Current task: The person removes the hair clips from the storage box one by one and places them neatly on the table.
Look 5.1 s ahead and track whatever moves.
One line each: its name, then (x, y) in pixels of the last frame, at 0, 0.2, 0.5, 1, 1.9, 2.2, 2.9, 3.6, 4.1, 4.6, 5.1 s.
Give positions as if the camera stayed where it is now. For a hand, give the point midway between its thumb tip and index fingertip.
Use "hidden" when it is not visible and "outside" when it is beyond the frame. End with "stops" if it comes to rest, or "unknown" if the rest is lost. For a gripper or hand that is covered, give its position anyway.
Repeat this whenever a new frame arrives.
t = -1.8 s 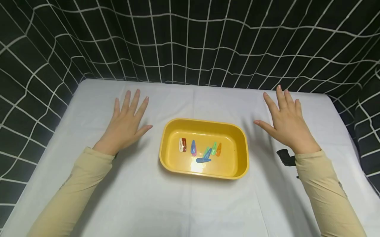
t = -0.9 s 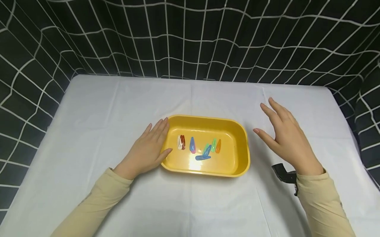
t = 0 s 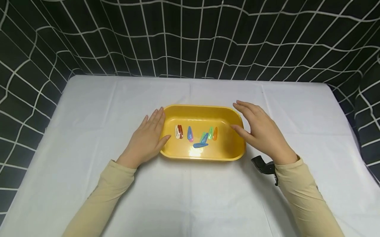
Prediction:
blue snap hair clip: (190, 133) (190, 133) (190, 133) (190, 133) (188, 128) (187, 128) (190, 129) (191, 129) (192, 129) (192, 126) (203, 119)
right hand: (237, 116) (226, 118) (217, 117) (208, 115) (199, 128) (200, 129) (200, 129) (201, 128) (201, 127) (202, 125) (213, 118)

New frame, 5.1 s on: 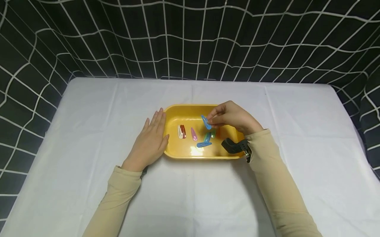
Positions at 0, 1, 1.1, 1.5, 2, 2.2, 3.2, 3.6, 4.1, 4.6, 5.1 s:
blue snap hair clip: (207, 123) (242, 123) (248, 123) (255, 125) (251, 130) (250, 131) stops
right hand: (216, 121) (247, 122) (251, 122) (258, 124) (255, 128) (254, 128) (254, 126) (258, 125) (261, 124) (259, 120) (250, 121)

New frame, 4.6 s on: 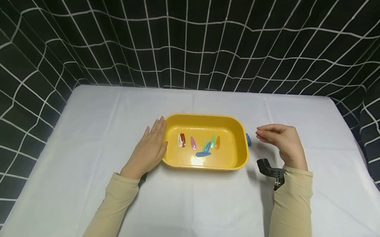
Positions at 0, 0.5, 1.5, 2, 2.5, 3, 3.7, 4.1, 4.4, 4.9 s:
right hand: (259, 130) (249, 131) (221, 140) (214, 138) (205, 137) (201, 138) (202, 140) stops

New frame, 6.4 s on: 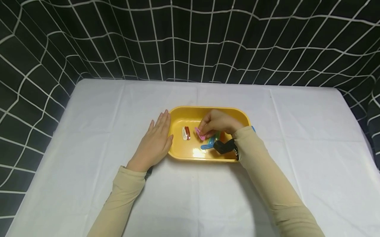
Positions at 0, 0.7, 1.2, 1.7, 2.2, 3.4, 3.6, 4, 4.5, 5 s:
pink snap hair clip: (200, 134) (207, 129) (215, 128) (225, 128) (236, 128) (259, 127) (262, 127) (261, 130) (259, 133) (259, 133)
right hand: (207, 132) (213, 127) (221, 126) (230, 127) (239, 127) (262, 127) (265, 127) (263, 129) (261, 132) (261, 132)

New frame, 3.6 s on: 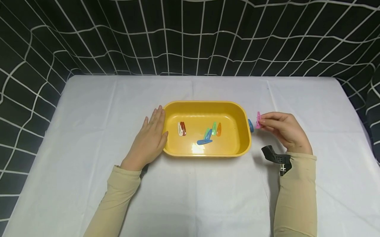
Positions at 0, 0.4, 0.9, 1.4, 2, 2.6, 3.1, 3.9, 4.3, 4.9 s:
right hand: (262, 120) (260, 122) (258, 125) (259, 125) (259, 125) (260, 126) (260, 126) (263, 123) (259, 121) (234, 121)

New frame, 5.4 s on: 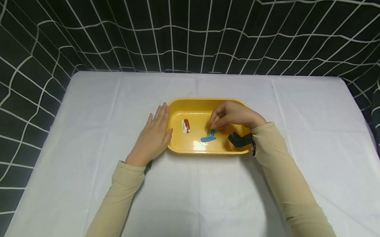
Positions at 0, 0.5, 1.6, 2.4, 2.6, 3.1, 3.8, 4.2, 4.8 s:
blue snap hair clip: (212, 133) hidden hidden hidden hidden hidden hidden hidden (206, 122)
right hand: (218, 125) (219, 133) (220, 134) (219, 133) (219, 133) (218, 132) (219, 132) (219, 130) (211, 126)

